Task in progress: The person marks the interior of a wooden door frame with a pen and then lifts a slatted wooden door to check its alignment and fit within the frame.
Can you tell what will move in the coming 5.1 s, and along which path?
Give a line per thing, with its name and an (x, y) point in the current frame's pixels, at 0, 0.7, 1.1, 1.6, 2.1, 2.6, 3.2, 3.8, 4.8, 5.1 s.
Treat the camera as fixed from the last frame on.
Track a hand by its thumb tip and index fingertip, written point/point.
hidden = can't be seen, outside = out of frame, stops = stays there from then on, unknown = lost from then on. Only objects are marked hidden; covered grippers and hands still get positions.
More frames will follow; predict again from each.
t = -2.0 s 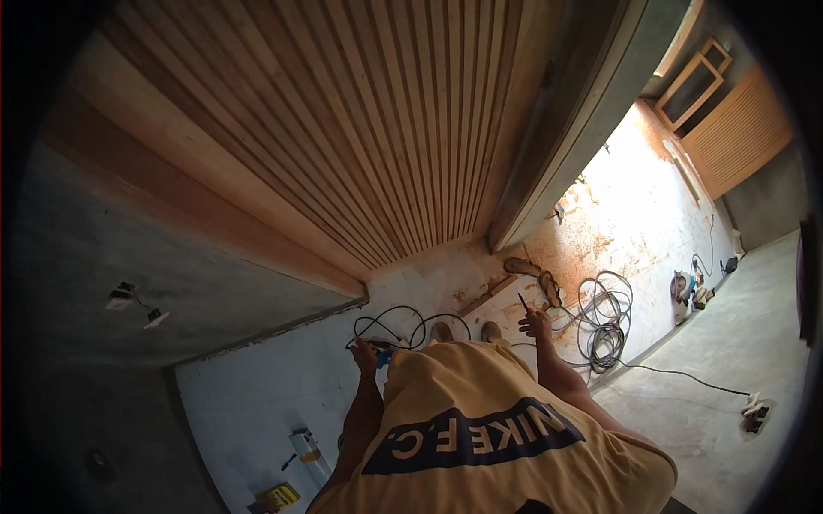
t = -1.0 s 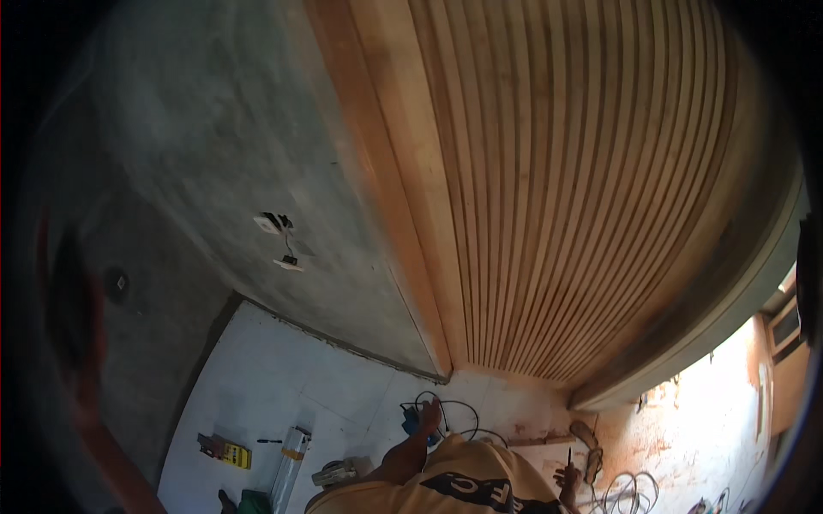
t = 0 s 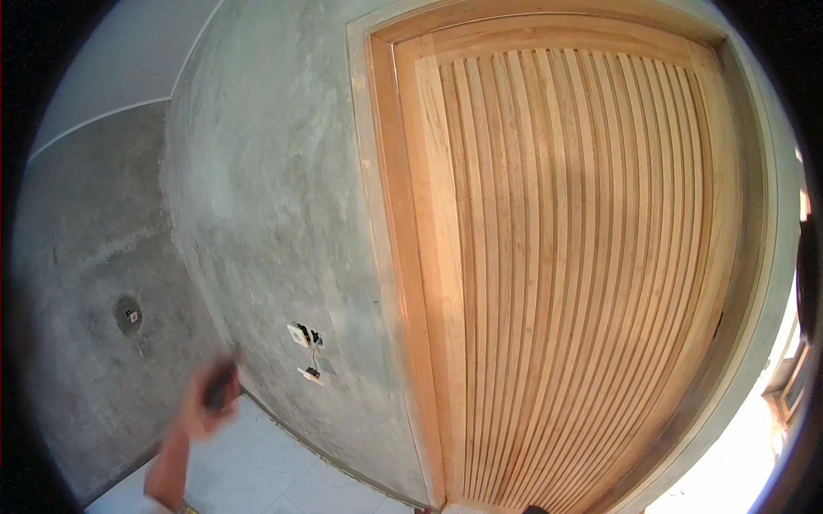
black pen: hidden hidden hidden outside outside outside outside (708, 321) (723, 267) (725, 250)
white cigarette: hidden (411, 212) (363, 162) (368, 216) (371, 253) (386, 238) hidden hidden hidden hidden
left hand: (239, 401)/(234, 370) (441, 212)/(421, 190) (390, 153)/(365, 140) (395, 212)/(372, 207) (391, 243)/(363, 233) (413, 224)/(397, 219) (721, 261)/(721, 228) (539, 479)/(532, 472) outside unknown
right hand: outside outside outside outside outside outside outside (706, 344)/(693, 350) (724, 285)/(710, 281) (725, 269)/(708, 276)

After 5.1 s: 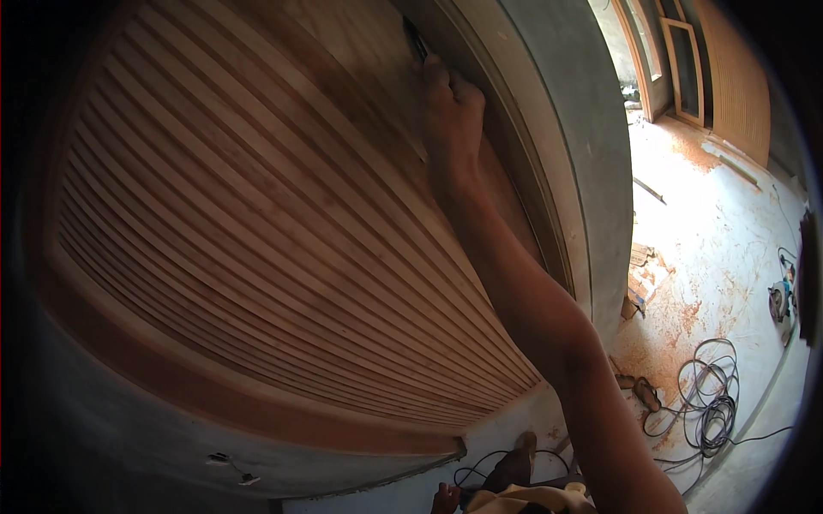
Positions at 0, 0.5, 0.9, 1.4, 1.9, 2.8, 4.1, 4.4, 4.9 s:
black pen: (417, 41) (394, 9) (397, 11) (425, 43) (441, 66) (484, 131) (532, 235) (540, 252) (543, 263)
right hand: (437, 62)/(422, 93) (409, 17)/(389, 35) (414, 23)/(394, 38) (443, 59)/(423, 73) (460, 85)/(439, 98) (501, 155)/(481, 162) (545, 251)/(530, 254) (554, 272)/(538, 276) (555, 283)/(542, 285)

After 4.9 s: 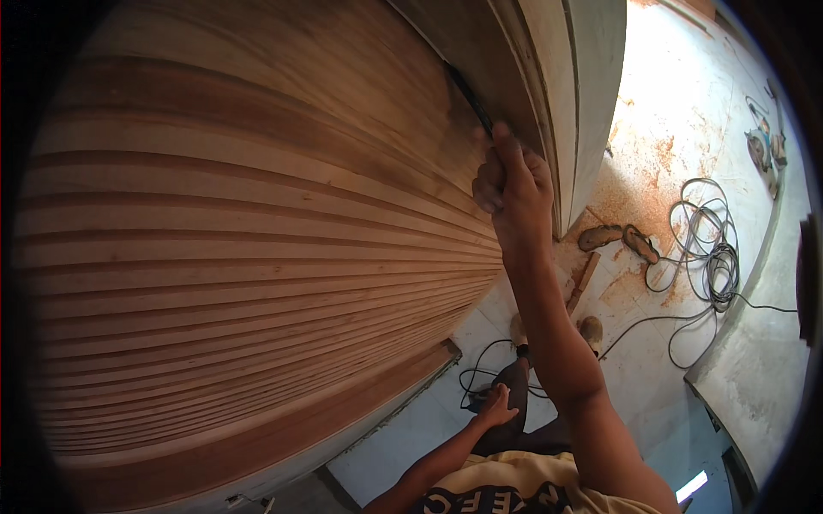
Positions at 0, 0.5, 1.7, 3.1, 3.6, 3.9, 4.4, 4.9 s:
black pen: (472, 100) (514, 199) (535, 238) (543, 230) (542, 230) (542, 229) (541, 233) (540, 222)
right hand: (506, 128)/(481, 138) (528, 223)/(515, 228) (540, 250)/(534, 250) (546, 233)/(544, 238) (544, 233)/(544, 235) (545, 233)/(544, 237) (546, 243)/(542, 244) (546, 232)/(542, 234)

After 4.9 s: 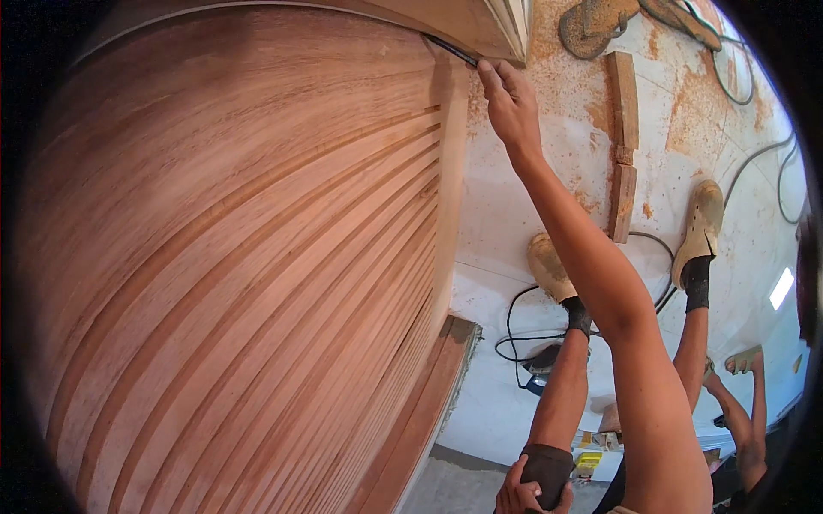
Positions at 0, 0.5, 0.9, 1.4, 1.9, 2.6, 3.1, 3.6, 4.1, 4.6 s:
black pen: (453, 50) (453, 49) (461, 51) (471, 56) (476, 59) (488, 63) stops
right hand: (482, 61)/(478, 72) (483, 58)/(479, 64) (490, 59)/(485, 64) (497, 62)/(497, 67) (500, 61)/(500, 65) (507, 65)/(512, 68) (509, 68)/(512, 71) (504, 70)/(505, 74) stops

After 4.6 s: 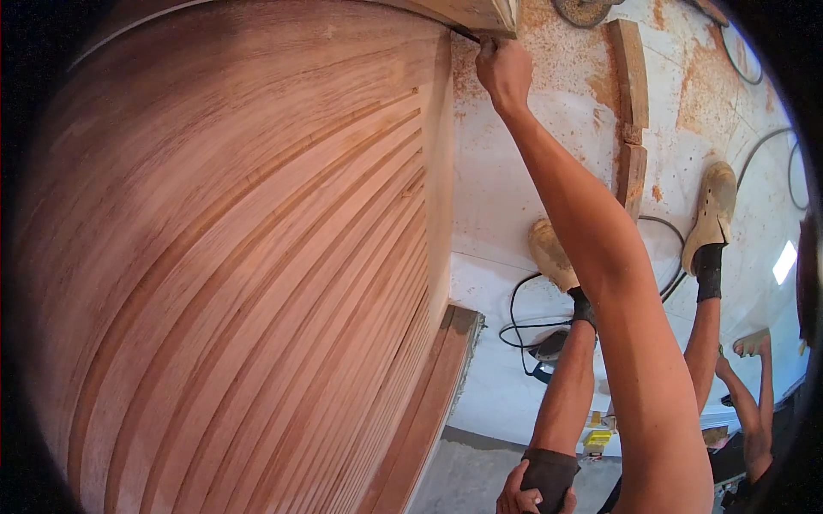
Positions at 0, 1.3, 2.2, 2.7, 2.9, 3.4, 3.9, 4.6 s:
black pen: (467, 36) (501, 49) (690, 321) hidden hidden hidden hidden hidden
left hand: (566, 491)/(536, 490) (570, 488)/(541, 485) (528, 446)/(511, 434) (513, 447)/(499, 439) (450, 467)/(443, 457) outside/(365, 510) outside outside
right hand: (487, 39)/(491, 48) (540, 66)/(537, 81) (694, 335)/(689, 329) unknown

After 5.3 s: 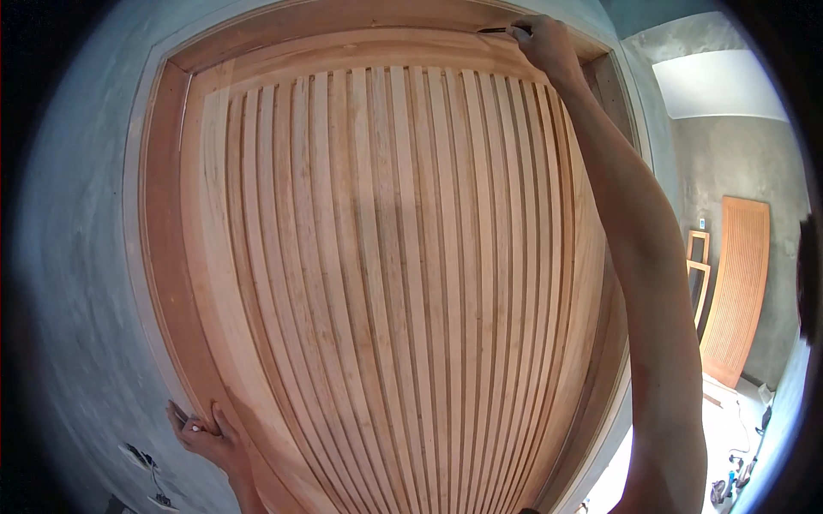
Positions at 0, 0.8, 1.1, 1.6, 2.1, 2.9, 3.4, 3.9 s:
black pen: (496, 30) (546, 30) (624, 61) (642, 126) (626, 170) stops
right hand: (510, 24)/(515, 20) (567, 32)/(571, 29) (642, 70)/(643, 72) (657, 143)/(655, 148) (630, 193)/(635, 189) (633, 191)/(636, 186) (632, 183)/(638, 182) (637, 188)/(641, 179)

